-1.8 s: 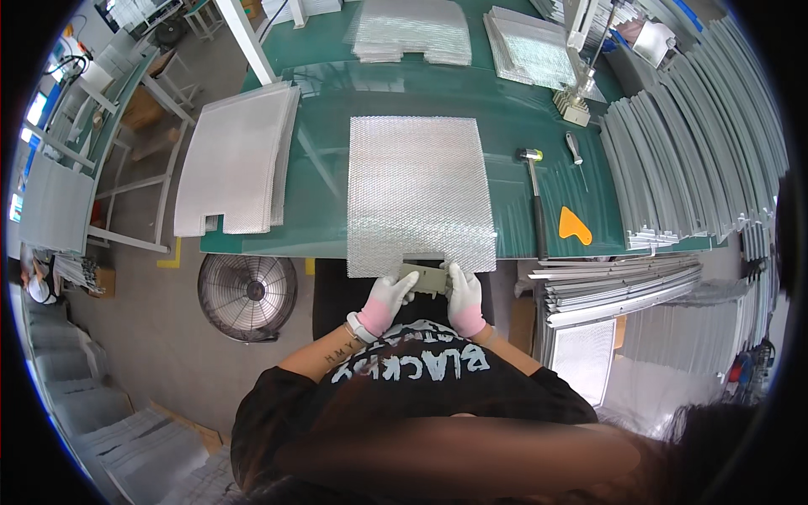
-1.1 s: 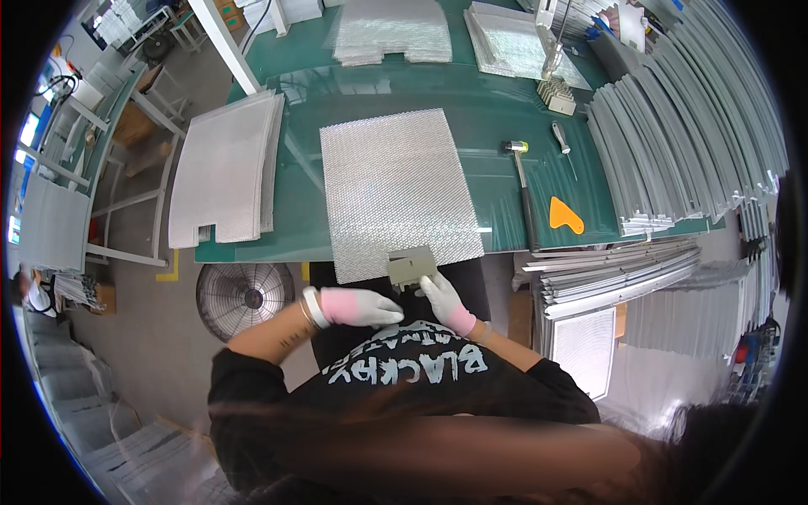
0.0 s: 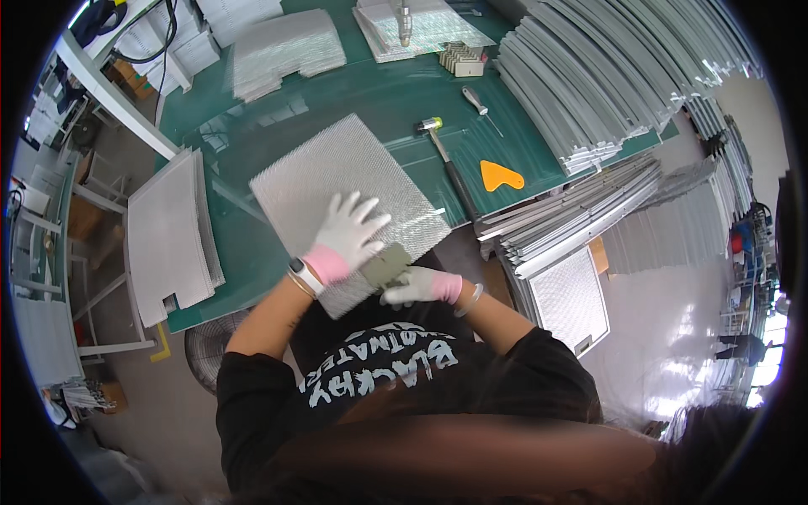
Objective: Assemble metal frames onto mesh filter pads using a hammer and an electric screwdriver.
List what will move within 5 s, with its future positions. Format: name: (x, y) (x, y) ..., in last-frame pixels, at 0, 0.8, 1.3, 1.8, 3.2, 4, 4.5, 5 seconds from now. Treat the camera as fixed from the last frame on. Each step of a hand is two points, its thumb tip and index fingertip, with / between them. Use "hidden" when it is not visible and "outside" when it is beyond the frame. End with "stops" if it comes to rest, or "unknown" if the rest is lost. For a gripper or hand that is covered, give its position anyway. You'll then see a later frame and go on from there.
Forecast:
silver mesh filter pad: (346, 202) (329, 176) (329, 176) (329, 176) (329, 176) (278, 166) (255, 153) (180, 148)
olive plastic latch: (385, 265) (347, 234) (347, 234) (347, 234) (347, 234) (311, 221) (311, 253) (276, 292)
foldable metal frame strip: hidden (481, 248) (413, 314) (454, 299) (433, 285) (441, 287) (438, 316) (406, 328)
left hand: (378, 242)/(384, 212) (409, 289)/(413, 267) (182, 309)/(217, 291) (353, 294)/(330, 269) (354, 171)/(374, 161) (259, 242)/(246, 216) (248, 279)/(218, 254) (207, 328)/(151, 303)
right hand: (390, 282)/(387, 282) (367, 322)/(366, 314) (626, 203)/(613, 195) (410, 172)/(408, 168) (394, 221)/(385, 191) (376, 177)/(374, 173) (405, 185)/(397, 172) (402, 163)/(384, 141)

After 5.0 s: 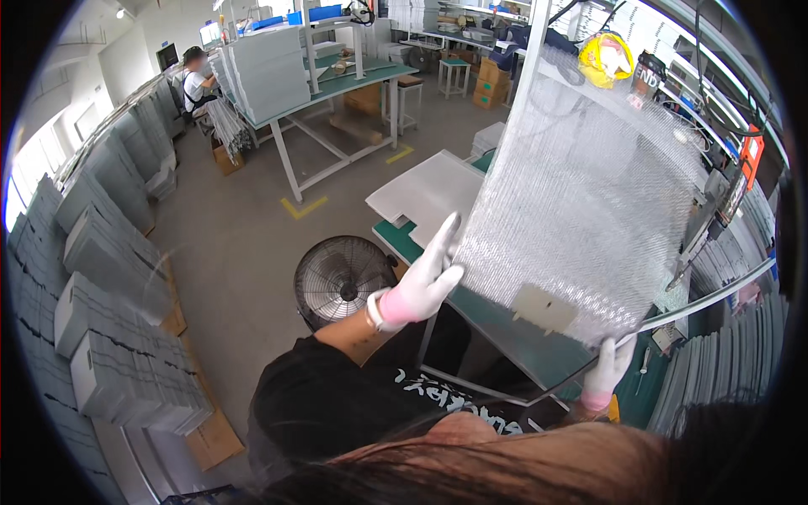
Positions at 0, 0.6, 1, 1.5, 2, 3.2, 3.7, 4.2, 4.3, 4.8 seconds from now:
silver mesh filter pad: (578, 208) (650, 174) (641, 177) (620, 205) (620, 202) (626, 206) (601, 239) (556, 288) (556, 287) (562, 281)
olive plastic latch: (544, 308) (596, 261) (593, 272) (574, 281) (576, 282) (584, 282) (563, 300) (529, 324) (529, 323) (537, 319)
foldable metal frame strip: (526, 404) (569, 354) (574, 349) (572, 355) (572, 356) (576, 359) (575, 351) (558, 358) (559, 358) (555, 348)
left hand: (464, 269)/(449, 214) (535, 214)/(533, 208) (523, 234)/(529, 214) (508, 250)/(517, 224) (499, 248)/(512, 209) (534, 208)/(537, 201) (515, 244)/(520, 227) (490, 284)/(495, 276) (488, 284)/(493, 275) (512, 256)/(512, 230)
right hand: (610, 335)/(616, 317) (642, 303)/(643, 305) (640, 304)/(653, 287) (615, 315)/(618, 308) (616, 316)/(620, 309) (648, 293)/(643, 305) (624, 321)/(633, 311) (579, 340)/(585, 333) (577, 342)/(584, 334) (555, 331)/(608, 331)

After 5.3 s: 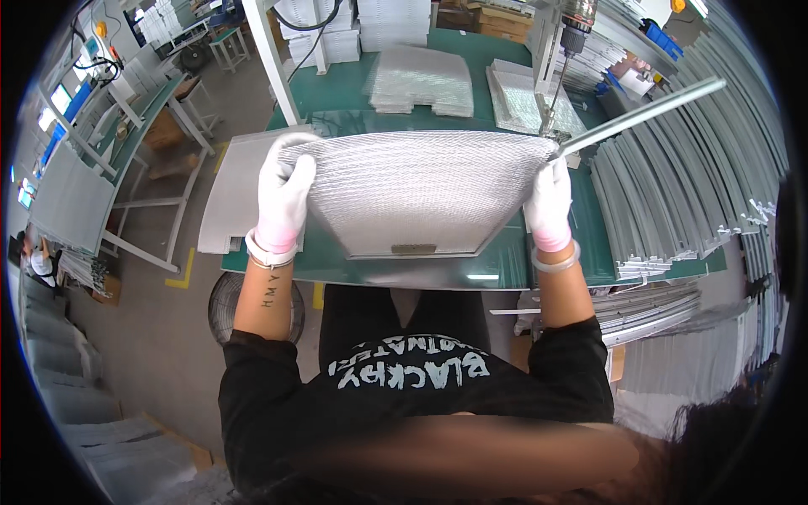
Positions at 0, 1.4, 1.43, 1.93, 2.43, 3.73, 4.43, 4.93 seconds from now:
silver mesh filter pad: (419, 199) (430, 323) (429, 318) (416, 191) (416, 198) (417, 210) (419, 199) (415, 192)
olive plastic latch: (414, 249) (423, 254) (422, 253) (415, 241) (412, 227) (411, 234) (417, 237) (413, 241)
foldable metal frame strip: (476, 255) (477, 242) (476, 240) (467, 235) (468, 218) (467, 227) (478, 235) (479, 239)
left hand: (311, 160)/(312, 141) (400, 286)/(407, 267) (394, 283)/(403, 271) (339, 161)/(328, 145) (339, 200)/(336, 189) (331, 208)/(327, 200) (323, 184)/(319, 170) (322, 179)/(320, 162)
right hand: (534, 165)/(530, 148) (537, 334)/(534, 310) (537, 327)/(533, 303) (442, 239)/(494, 197) (532, 168)/(525, 164) (528, 183)/(522, 178) (513, 168)/(596, 127) (508, 168)/(602, 133)

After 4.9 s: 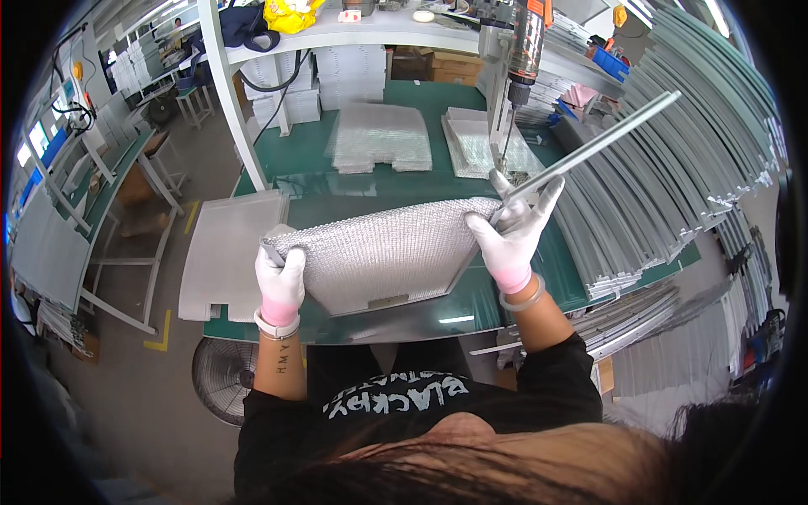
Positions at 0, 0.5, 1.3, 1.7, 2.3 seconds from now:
silver mesh filter pad: (385, 256) (385, 266) (373, 273) (367, 263) (375, 268)
olive plastic latch: (388, 302) (385, 304) (378, 311) stops
foldable metal frame strip: (448, 293) (445, 298) (438, 304) stops
left hand: (297, 248)/(294, 232) (311, 256)/(309, 244) (325, 243)/(270, 223) (306, 228)/(277, 207) (301, 260)/(283, 245)
right hand: (469, 224)/(554, 176) (484, 236)/(477, 215) (422, 246)/(375, 225) (418, 231)/(370, 211) (475, 247)/(465, 224)

